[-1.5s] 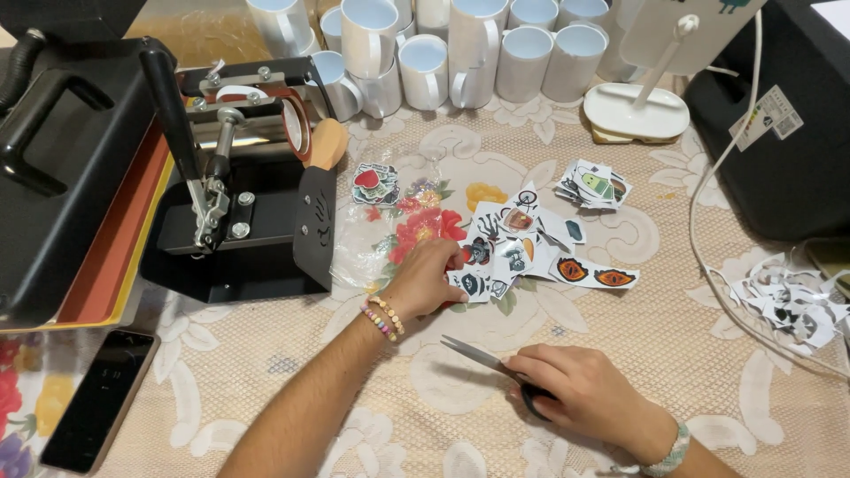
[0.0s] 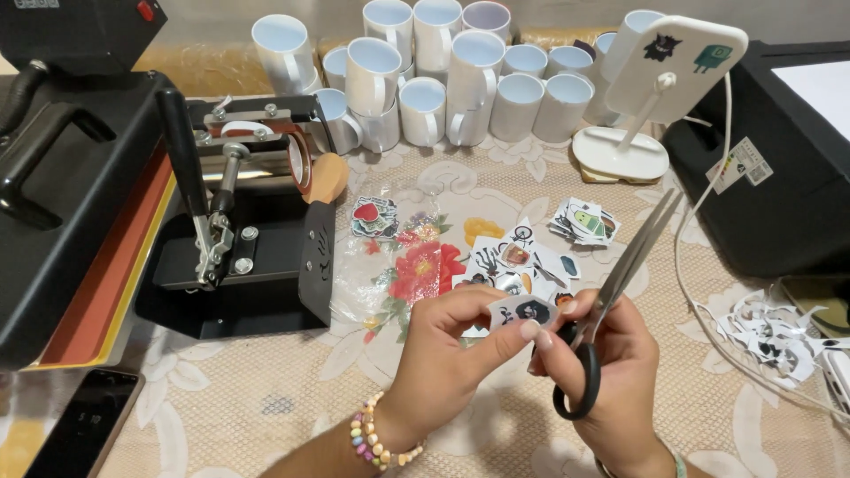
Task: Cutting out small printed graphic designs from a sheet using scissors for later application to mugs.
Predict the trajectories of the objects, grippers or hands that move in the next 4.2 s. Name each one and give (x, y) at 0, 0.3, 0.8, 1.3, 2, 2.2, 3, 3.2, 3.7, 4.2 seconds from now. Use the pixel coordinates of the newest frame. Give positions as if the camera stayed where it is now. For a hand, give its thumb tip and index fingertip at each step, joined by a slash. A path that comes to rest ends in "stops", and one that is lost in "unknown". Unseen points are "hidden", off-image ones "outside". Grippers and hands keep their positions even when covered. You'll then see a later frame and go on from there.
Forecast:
black-handled scissors: (600, 312) (588, 330) (611, 330) (617, 325) (537, 369) (534, 366) (559, 352) (578, 342) (538, 374) (537, 371)
paper piece with dark teal graphic: (522, 313) (528, 330) (530, 340) (520, 335) (504, 336) (504, 332) (520, 344) (524, 341) (494, 334) (497, 341)
left hand: (536, 325)/(507, 345) (534, 339)/(533, 337) (537, 353)/(529, 347) (532, 343)/(528, 346) (516, 335)/(505, 359) (515, 330)/(502, 362) (528, 345)/(518, 352) (531, 346)/(528, 349) (514, 338)/(505, 353) (518, 345)/(503, 360)
right hand: (538, 335)/(571, 321) (527, 360)/(560, 336) (541, 360)/(577, 344) (544, 359)/(578, 342) (484, 400)/(510, 395) (484, 400)/(509, 390) (511, 384)/(515, 353) (527, 366)/(536, 367) (491, 409)/(514, 398) (489, 408)/(510, 396)

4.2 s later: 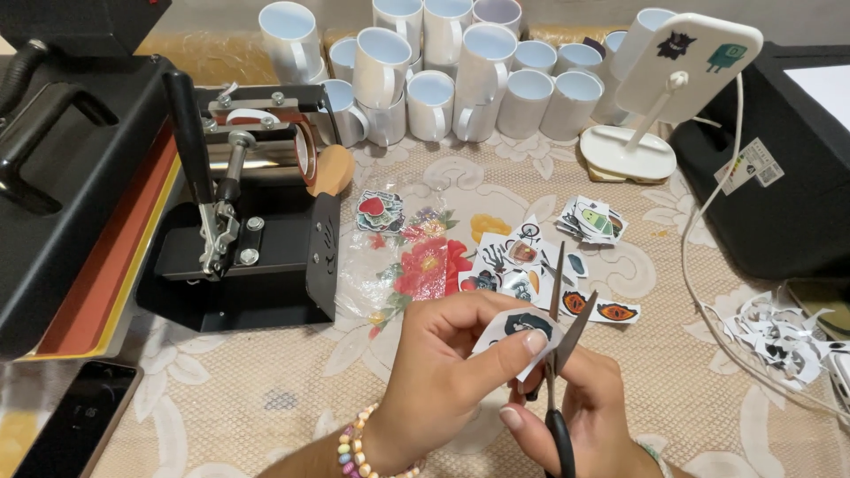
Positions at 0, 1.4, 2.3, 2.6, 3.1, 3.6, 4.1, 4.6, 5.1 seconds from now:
black-handled scissors: (554, 368) (550, 362) (556, 369) (554, 379) (578, 374) (569, 374) stops
paper piece with dark teal graphic: (518, 336) (512, 331) (518, 339) (510, 348) (536, 334) (531, 339) (531, 339) (530, 342) (528, 346)
left hand: (540, 340)/(525, 355) (538, 333)/(519, 361) (539, 345)/(512, 362) (529, 359)/(502, 362) (560, 363)/(551, 368) (544, 341)/(543, 354) (547, 348)/(546, 361) (541, 348)/(536, 359) (538, 355)/(528, 365)
right hand: (506, 405)/(525, 393) (502, 392)/(527, 394) (513, 395)/(535, 397) (518, 409)/(537, 411) (533, 402)/(549, 404) (525, 404)/(542, 402) stops

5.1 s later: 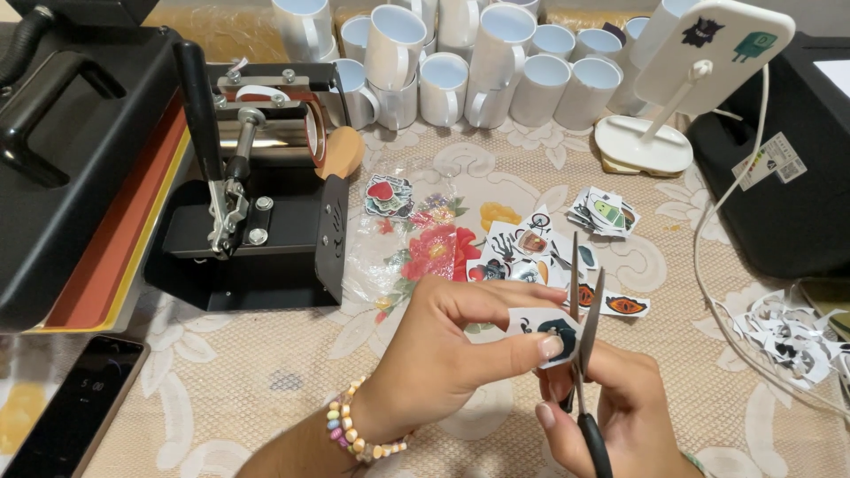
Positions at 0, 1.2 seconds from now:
left hand: (556, 346)/(544, 356) (568, 341)/(562, 362)

